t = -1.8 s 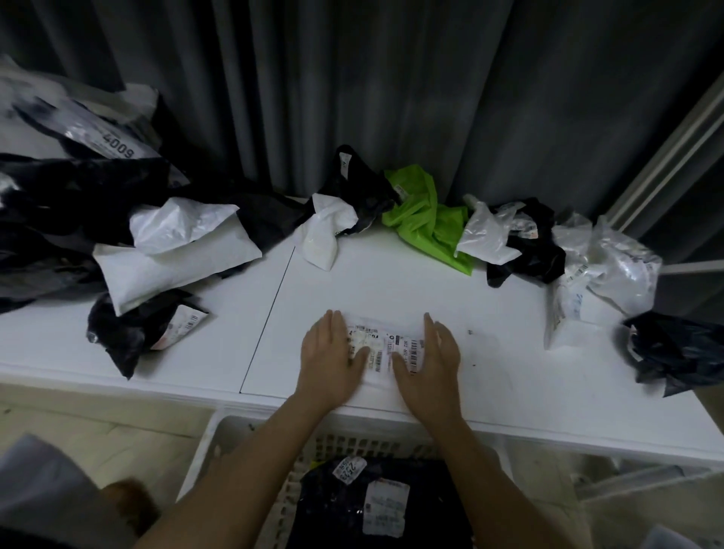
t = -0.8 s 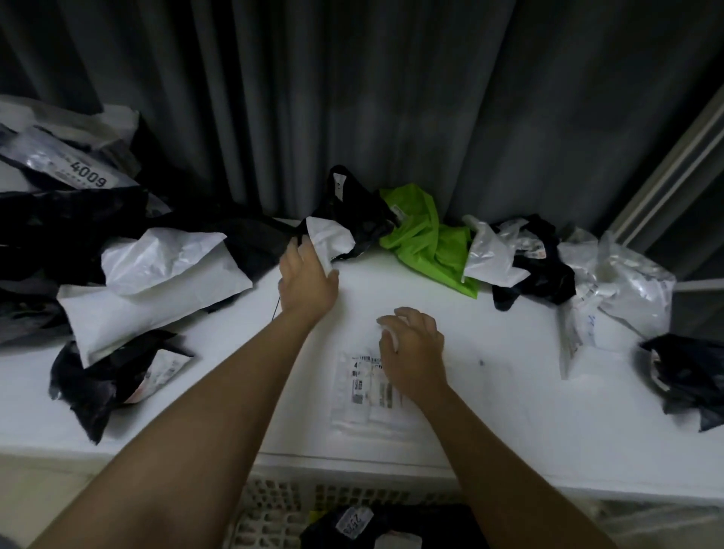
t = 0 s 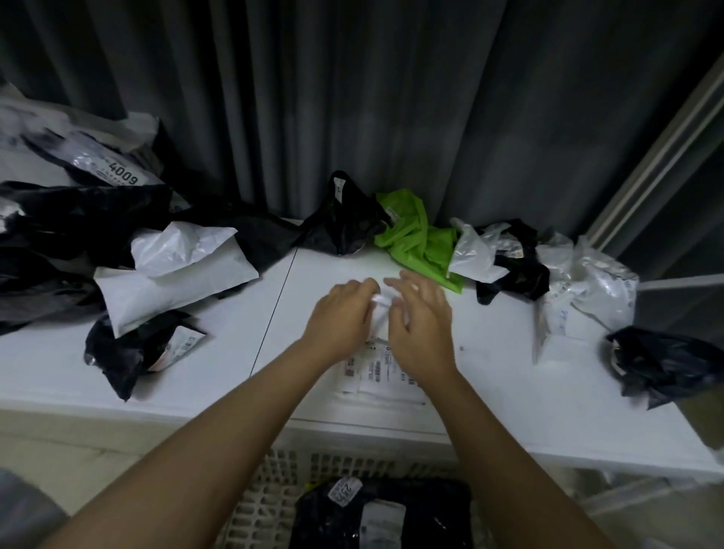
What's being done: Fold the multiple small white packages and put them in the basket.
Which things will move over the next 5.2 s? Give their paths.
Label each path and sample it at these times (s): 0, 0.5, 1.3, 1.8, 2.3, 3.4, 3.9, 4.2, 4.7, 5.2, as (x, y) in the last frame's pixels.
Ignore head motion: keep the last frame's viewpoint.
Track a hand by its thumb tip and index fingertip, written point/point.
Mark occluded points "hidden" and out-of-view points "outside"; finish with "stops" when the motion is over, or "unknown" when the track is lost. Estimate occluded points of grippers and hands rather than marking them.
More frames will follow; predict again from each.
small white package labeled 2005: (380, 314) (390, 353) (373, 365) (372, 366) (366, 364) (381, 360) (366, 324) (381, 339) (370, 359) (376, 369)
left hand: (373, 298)/(374, 292) (387, 347)/(386, 313) (371, 362)/(367, 323) (365, 366)/(360, 330) (362, 349)/(353, 321) (359, 352)/(345, 322) (343, 317)/(306, 275) (353, 360)/(351, 341) (358, 384)/(355, 330) (372, 346)/(367, 325)
right hand: (399, 297)/(386, 279) (392, 371)/(396, 327) (378, 346)/(375, 321) (371, 354)/(380, 326) (372, 352)/(369, 327) (411, 344)/(420, 326) (405, 321)/(407, 308) (437, 373)/(427, 363) (381, 361)/(384, 341) (365, 377)/(375, 337)

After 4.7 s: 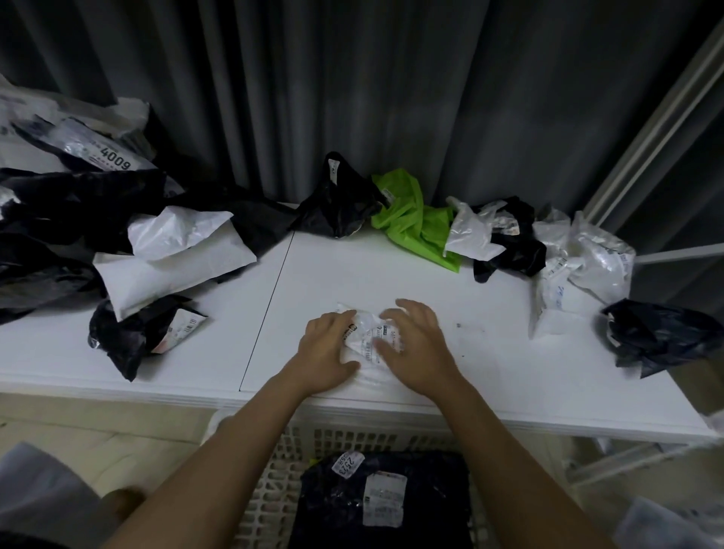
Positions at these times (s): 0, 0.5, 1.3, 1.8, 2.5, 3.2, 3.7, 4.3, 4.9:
small white package labeled 2005: (369, 337) (375, 345) (373, 342) (385, 342) (381, 335) (388, 341) (385, 345) (385, 340) (400, 344)
left hand: (357, 361)/(353, 310) (370, 324)/(365, 305) (367, 353)/(359, 306) (364, 360)/(356, 310) (377, 327)/(372, 301) (383, 337)/(379, 308) (384, 338)/(379, 307) (380, 338)/(379, 307) (386, 336)/(378, 301)
right hand: (379, 338)/(382, 319) (363, 354)/(373, 316) (388, 332)/(388, 315) (423, 349)/(453, 313) (388, 335)/(391, 307) (390, 339)/(401, 311) (387, 340)/(390, 314) (388, 343)/(392, 316) (388, 340)/(434, 312)

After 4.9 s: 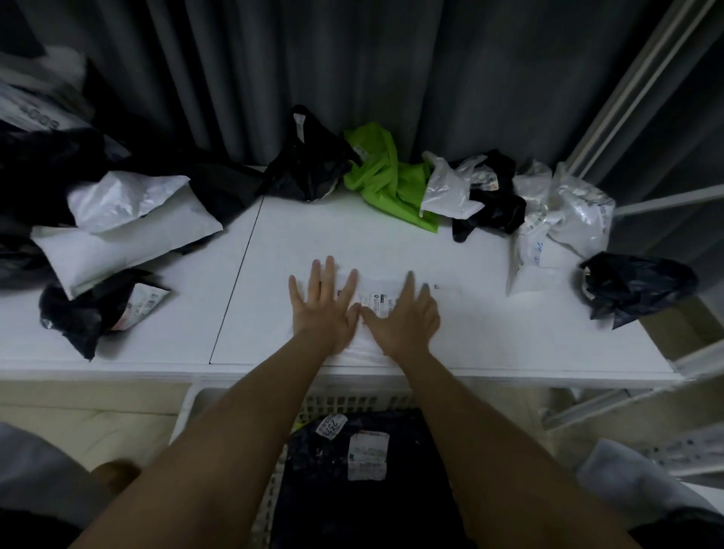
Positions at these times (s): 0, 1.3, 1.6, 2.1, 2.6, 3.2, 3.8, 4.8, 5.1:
flat white package with barcode label: hidden (301, 293) (282, 239) (353, 312) (348, 311) (330, 323) stops
small white package labeled 2005: (373, 308) (401, 306) (366, 317) (358, 347) (358, 347) hidden hidden hidden hidden
glossy white package with red mark: (124, 198) (124, 198) (124, 198) (124, 198) (124, 198) (124, 198) (127, 189) (294, 209) (352, 263)
left hand: (360, 300)/(351, 265) (299, 282)/(277, 284) (263, 246)/(260, 239) (337, 310)/(316, 304) (311, 299)/(298, 275) (311, 314)/(317, 275) (141, 230)/(114, 175) (257, 212)/(264, 203) (307, 233)/(297, 234)
right hand: (363, 304)/(410, 274) (449, 298)/(451, 292) (417, 293)/(419, 285) (406, 294)/(401, 293) (389, 304)/(409, 284) (336, 311)/(341, 307) (251, 229)/(244, 214) (334, 202)/(326, 194) (391, 254)/(389, 265)

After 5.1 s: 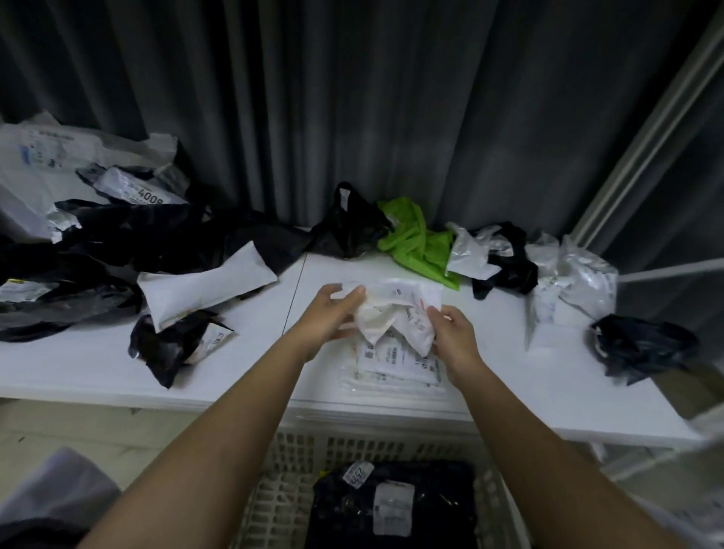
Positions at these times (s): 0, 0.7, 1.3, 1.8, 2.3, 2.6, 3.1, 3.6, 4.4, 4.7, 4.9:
glossy white package with red mark: (395, 314) (396, 345) (381, 350) (385, 348) (387, 350) (389, 347) (389, 346) (390, 348) (393, 358) stops
long white padded package: (206, 288) (206, 288) (206, 288) (206, 288) (206, 288) (206, 288) (206, 288) (206, 288) (206, 282) (206, 280) (223, 273)
left hand: (363, 287)/(349, 287) (346, 320)/(348, 324) (346, 331)/(345, 335) (383, 342)/(377, 331) (381, 343)/(374, 321) (386, 345)/(379, 319) (386, 349)/(379, 320) (387, 346)/(378, 322) (233, 292)/(212, 256) (210, 295)/(208, 273) (230, 285)/(222, 266)
right hand: (428, 307)/(425, 316) (433, 336)/(433, 348) (370, 341)/(371, 319) (387, 342)/(386, 324) (392, 343)/(392, 323) (392, 347)/(391, 325) (393, 351)/(391, 325) (389, 348)/(387, 327) (310, 305)/(301, 292) (295, 310)/(286, 301) (304, 306)/(298, 285)

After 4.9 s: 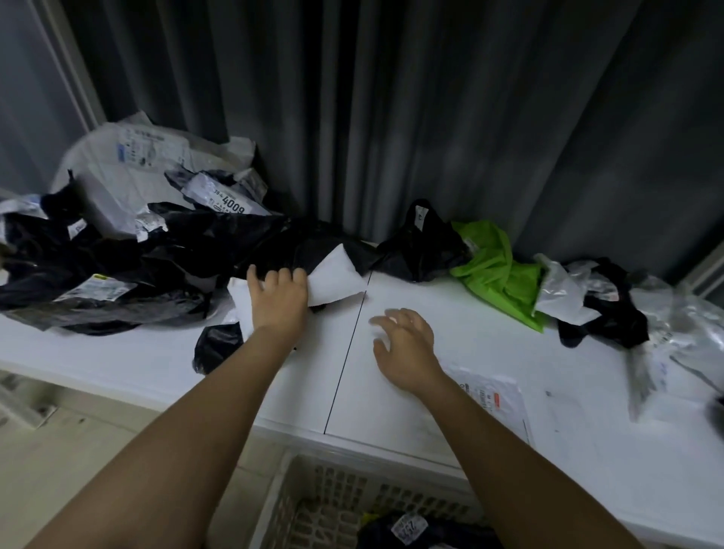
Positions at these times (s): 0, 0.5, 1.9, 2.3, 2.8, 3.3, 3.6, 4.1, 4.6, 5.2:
long white padded package: (297, 291) (465, 335) (486, 396) (491, 397) (484, 409) (485, 414) (480, 413) (476, 413) (486, 421) outside
left hand: (300, 302)/(294, 281) (473, 355)/(457, 316) (464, 386)/(458, 361) (463, 402)/(471, 363) (476, 390)/(463, 364) (483, 404)/(472, 368) (473, 406)/(464, 380) (468, 409)/(462, 381) (465, 414)/(469, 372) (451, 520)/(395, 428)
right hand: (377, 336)/(371, 311) (481, 372)/(470, 313) (500, 407)/(486, 374) (498, 393)/(485, 356) (499, 400)/(478, 374) (492, 401)/(481, 371) (490, 398)/(480, 376) (482, 404)/(478, 377) (498, 417)/(512, 425) outside

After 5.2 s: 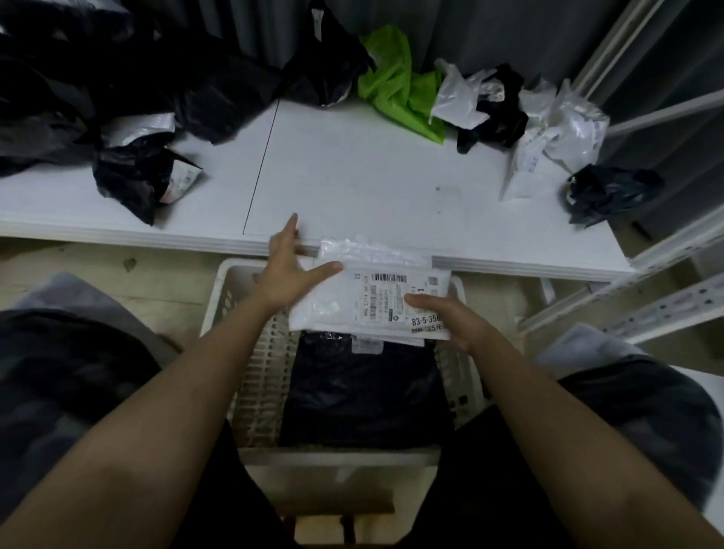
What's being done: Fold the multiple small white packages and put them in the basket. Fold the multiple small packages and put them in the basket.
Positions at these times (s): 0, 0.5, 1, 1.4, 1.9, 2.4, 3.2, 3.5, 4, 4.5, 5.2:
long white padded package: (368, 300) (342, 340) (291, 335) (286, 354) (275, 344) (277, 350) (286, 361) stops
white package with blue print: (532, 166) (532, 166) (532, 166) (532, 166) (532, 166) (532, 166) (532, 166) (532, 166) (532, 159) (536, 176) (378, 171)
left hand: (340, 263)/(297, 215) (352, 353)/(340, 297) (292, 320)/(294, 312) (275, 337)/(259, 321) (277, 345)/(274, 336) (281, 389)/(281, 375) (351, 270)/(342, 271) (469, 175)/(457, 170) (523, 143)/(517, 136) (491, 177)/(488, 178) (348, 199)/(342, 148)
right hand: (403, 305)/(403, 294) (357, 341)/(353, 324) (305, 327)/(306, 315) (295, 346)/(304, 335) (282, 341)/(283, 344) (293, 343)/(303, 349) (394, 282)/(396, 287) (484, 212)/(481, 223) (532, 192)/(539, 151) (510, 202)/(519, 195) (418, 160)/(422, 147)

